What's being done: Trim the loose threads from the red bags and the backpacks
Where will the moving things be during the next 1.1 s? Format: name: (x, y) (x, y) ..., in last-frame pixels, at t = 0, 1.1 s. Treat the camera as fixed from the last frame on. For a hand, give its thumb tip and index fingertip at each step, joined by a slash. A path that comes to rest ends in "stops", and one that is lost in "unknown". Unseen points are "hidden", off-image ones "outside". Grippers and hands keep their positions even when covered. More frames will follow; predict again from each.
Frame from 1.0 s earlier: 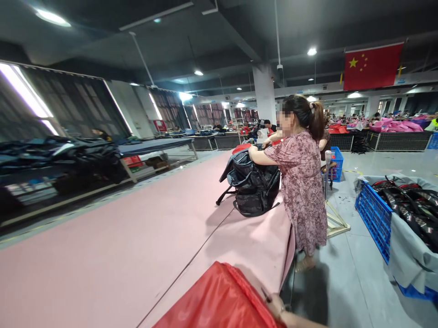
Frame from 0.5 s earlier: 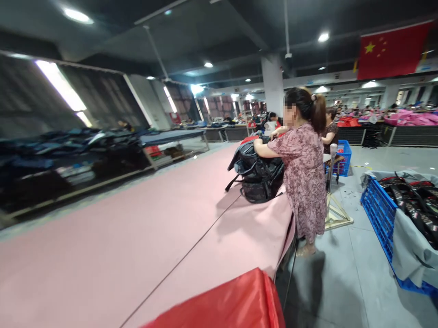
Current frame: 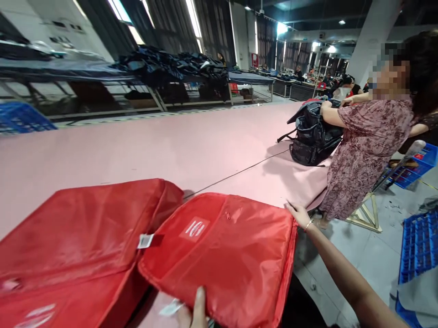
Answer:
small red bag with logo patch: (222, 255) (241, 257)
left hand: (200, 290)/(194, 284) (271, 218)/(265, 221)
right hand: (289, 205)/(288, 207) (286, 251)/(295, 253)

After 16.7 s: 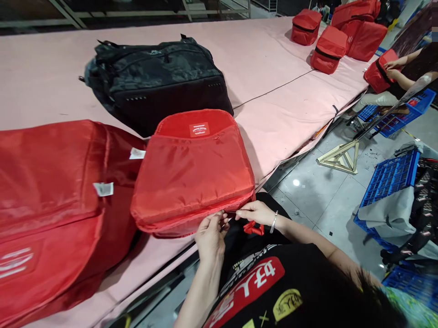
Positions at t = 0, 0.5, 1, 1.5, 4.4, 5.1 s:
small red bag with logo patch: (193, 171) (193, 171) (193, 171) (193, 171) (243, 189) (243, 190)
left hand: (222, 214)/(220, 214) (222, 214)/(219, 216) (223, 214)/(219, 218) (220, 216)/(218, 216) (233, 221)/(229, 227) (180, 228)/(174, 226)

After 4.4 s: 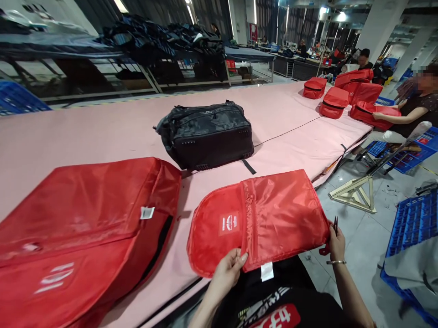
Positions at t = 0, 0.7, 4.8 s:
black camouflage backpack: (207, 134) (207, 134) (189, 136)
left hand: (248, 254)/(242, 261) (198, 258)/(191, 256) (192, 177)/(198, 170)

